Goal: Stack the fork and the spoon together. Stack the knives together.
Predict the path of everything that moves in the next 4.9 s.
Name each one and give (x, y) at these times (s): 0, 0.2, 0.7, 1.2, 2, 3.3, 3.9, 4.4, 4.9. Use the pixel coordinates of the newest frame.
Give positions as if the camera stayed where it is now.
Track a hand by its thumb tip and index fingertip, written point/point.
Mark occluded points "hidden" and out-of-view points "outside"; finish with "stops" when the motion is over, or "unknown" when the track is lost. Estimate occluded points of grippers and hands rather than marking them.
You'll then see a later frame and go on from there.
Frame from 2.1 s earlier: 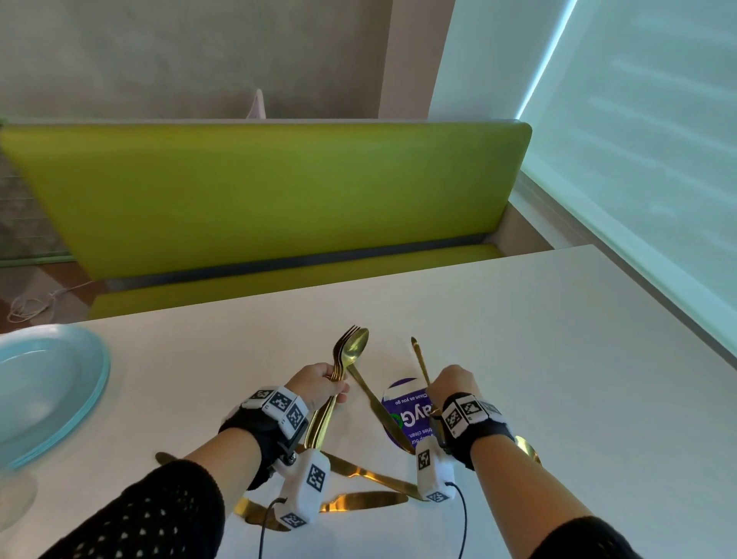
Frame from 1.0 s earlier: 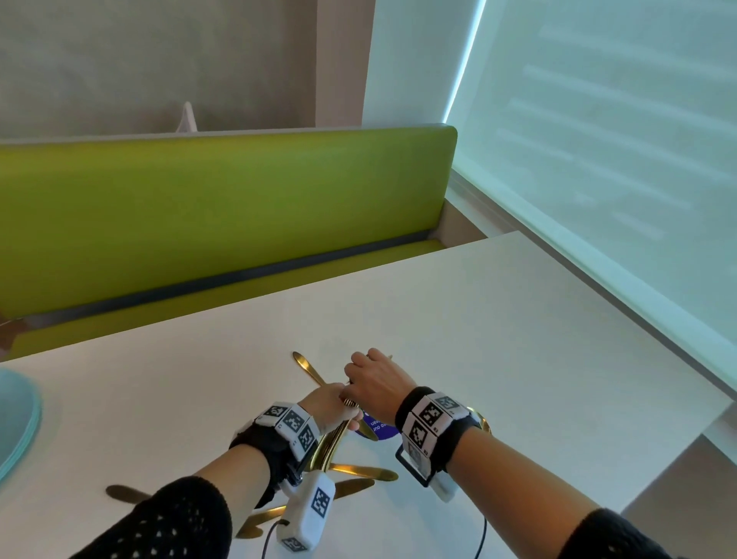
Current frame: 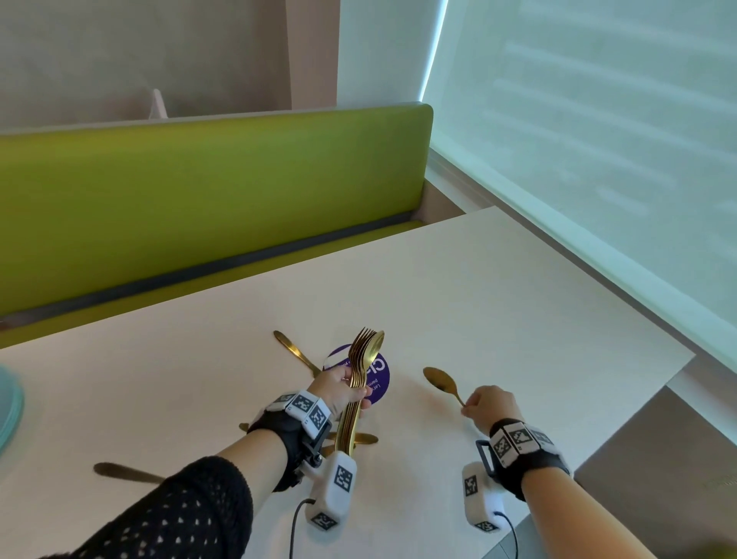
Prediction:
bunch of gold forks and spoons: (355, 392) (346, 400) (222, 517) outside outside hidden hidden hidden hidden
gold spoon: (463, 403) (415, 391) (246, 485) hidden hidden hidden hidden hidden hidden
gold knife: (346, 437) (346, 437) (346, 437) (346, 437) (346, 437) (346, 437) (319, 421) (273, 372) (211, 372)
left hand: (367, 392)/(364, 380) (358, 398)/(355, 387) (243, 498)/(243, 489) outside outside (102, 532)/(93, 524) (215, 400)/(220, 405) (266, 393)/(259, 379) (202, 387)/(212, 396)
right hand: (464, 408)/(466, 414) (408, 394)/(414, 401) (236, 506)/(234, 515) outside outside (256, 488)/(276, 476) (317, 418)/(322, 420) (268, 377)/(265, 388) (302, 357)/(308, 358)

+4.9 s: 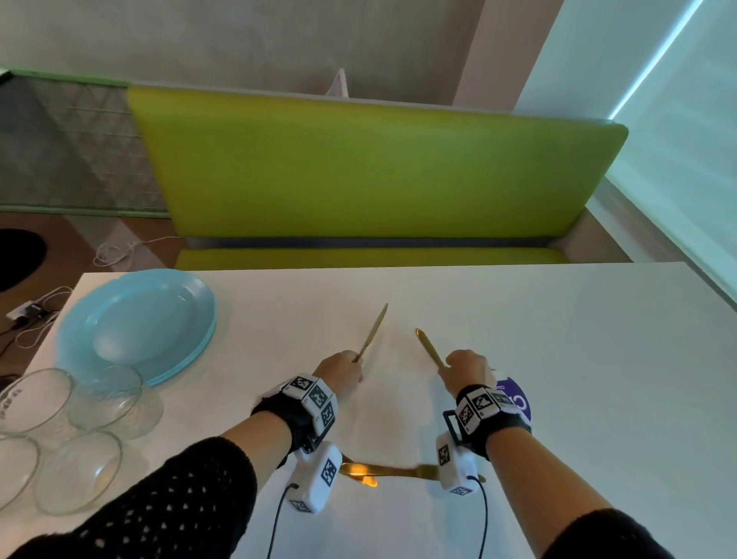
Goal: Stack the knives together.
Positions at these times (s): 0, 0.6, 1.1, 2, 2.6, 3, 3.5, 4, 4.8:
gold knife: (362, 352) (356, 341) (386, 357) (332, 373) (319, 393) (324, 401) (309, 405) (251, 369) (258, 370)
gold knife: (442, 367) (430, 368) (415, 362) hidden hidden hidden hidden hidden hidden
gold knife: (405, 471) (405, 471) (405, 471) (402, 473) (411, 504) (342, 438) (303, 407) hidden hidden
gold knife: (351, 470) (351, 470) (351, 470) (351, 470) (351, 470) (351, 470) (351, 470) (284, 407) (301, 423)
left hand: (357, 364)/(366, 376) (348, 353)/(364, 357) (378, 379)/(387, 384) (324, 377)/(332, 394) (311, 403)/(316, 418) (320, 411)/(324, 424) (290, 436)/(301, 437) (237, 382)/(247, 383) (244, 384)/(256, 383)
right hand: (446, 367)/(449, 369) (440, 367)/(438, 364) (387, 366)/(387, 366) (387, 454)/(408, 478) (400, 492)/(402, 506) (345, 437)/(338, 457) (306, 413)/(308, 413) (296, 433)/(305, 417) (314, 429)/(316, 425)

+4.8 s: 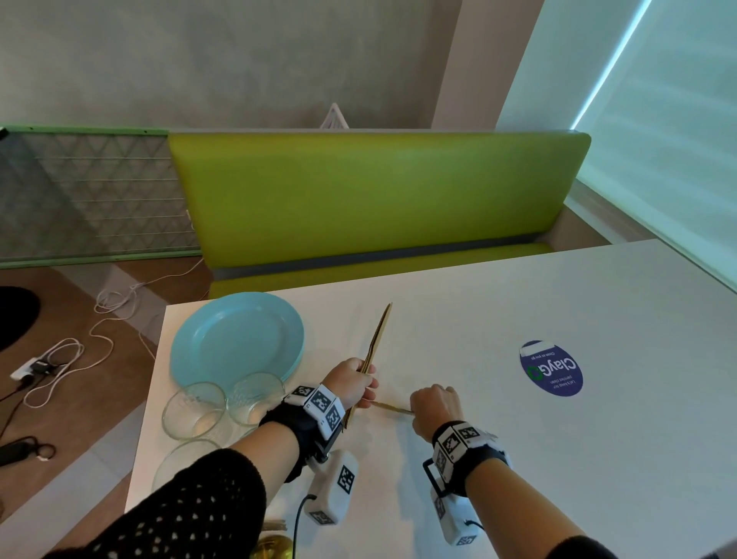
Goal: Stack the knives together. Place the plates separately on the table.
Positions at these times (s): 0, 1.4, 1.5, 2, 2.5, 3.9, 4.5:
gold knife: (367, 363) outside outside outside outside outside outside
gold knife: (397, 409) (524, 490) (525, 500) hidden hidden hidden hidden
left hand: (366, 373)/(375, 371) outside outside outside outside (197, 319)/(196, 301) (185, 363)/(183, 331)
right hand: (424, 405)/(419, 404) outside outside outside outside (333, 380)/(339, 375) (291, 351)/(315, 336)

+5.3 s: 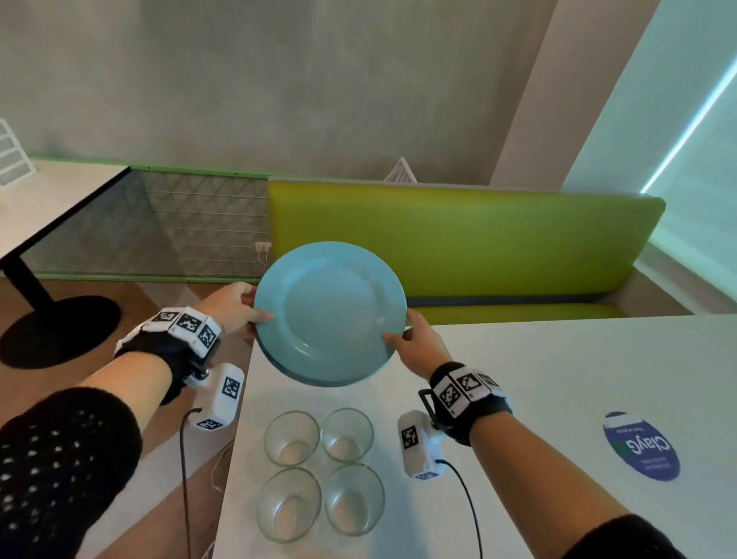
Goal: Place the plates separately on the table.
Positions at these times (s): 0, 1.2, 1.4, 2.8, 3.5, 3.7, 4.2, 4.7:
light blue plate: (329, 311) outside outside outside outside stops
light blue plate: hidden (509, 498) (477, 443) (476, 431) (622, 499) (676, 512) (717, 493) (717, 484)
light blue plate: hidden hidden hidden hidden hidden hidden (652, 482) (640, 442)
left hand: (270, 318)/(261, 300) (476, 485)/(460, 481) (442, 435)/(419, 432) (432, 415)/(419, 413) (560, 454)/(556, 455) (627, 466)/(614, 465) (649, 432)/(644, 442) (628, 413)/(607, 416)
right hand: (385, 334)/(396, 311) outside outside outside outside outside outside outside

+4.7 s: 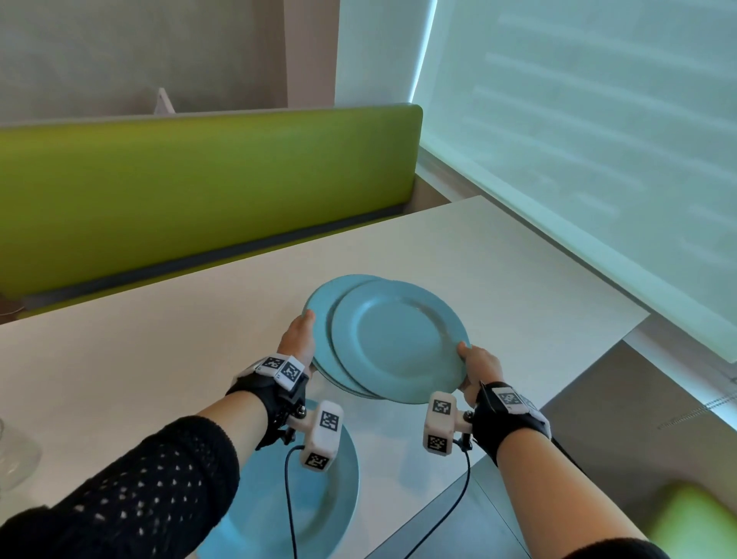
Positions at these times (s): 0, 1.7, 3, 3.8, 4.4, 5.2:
light blue plate: (400, 340) (463, 377) (457, 364) stops
light blue plate: (334, 328) (324, 299) (275, 309) (226, 329) (209, 321) (208, 319)
light blue plate: hidden hidden (200, 295) (71, 308) (61, 314) (219, 307)
left hand: (310, 307)/(316, 314) (268, 288)/(269, 291) (153, 285)/(169, 298) outside outside (130, 289)/(148, 302)
right hand: (459, 347)/(453, 348) (502, 405)/(498, 413) (330, 312)/(324, 314) (265, 330)/(264, 333) (228, 334)/(240, 338) (271, 314)/(267, 315)

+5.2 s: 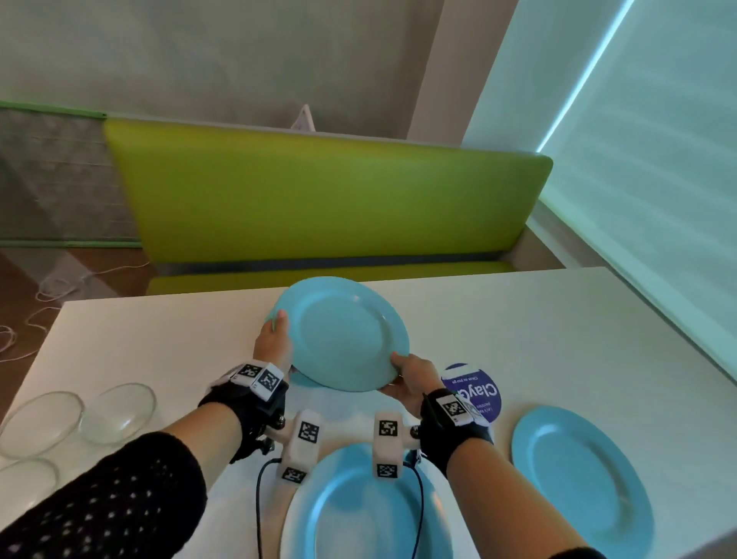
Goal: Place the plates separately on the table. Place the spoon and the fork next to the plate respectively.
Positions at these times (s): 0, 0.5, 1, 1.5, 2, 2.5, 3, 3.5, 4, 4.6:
light blue plate: (340, 333) (464, 329) (490, 334) (485, 325) (480, 324) stops
left hand: (279, 303)/(283, 313) (357, 324)/(352, 333) (360, 324)/(356, 329) (359, 322)/(354, 325) (359, 326)/(355, 329) (359, 330)/(354, 334) (349, 349)/(348, 352) (238, 515)/(235, 528) outside outside
right hand: (392, 358)/(385, 355) (502, 360)/(496, 360) (521, 362)/(515, 364) (498, 352)/(498, 357) (494, 356)/(488, 357) (489, 362)/(481, 365) (485, 364)/(484, 366) (393, 503)/(388, 514) outside outside

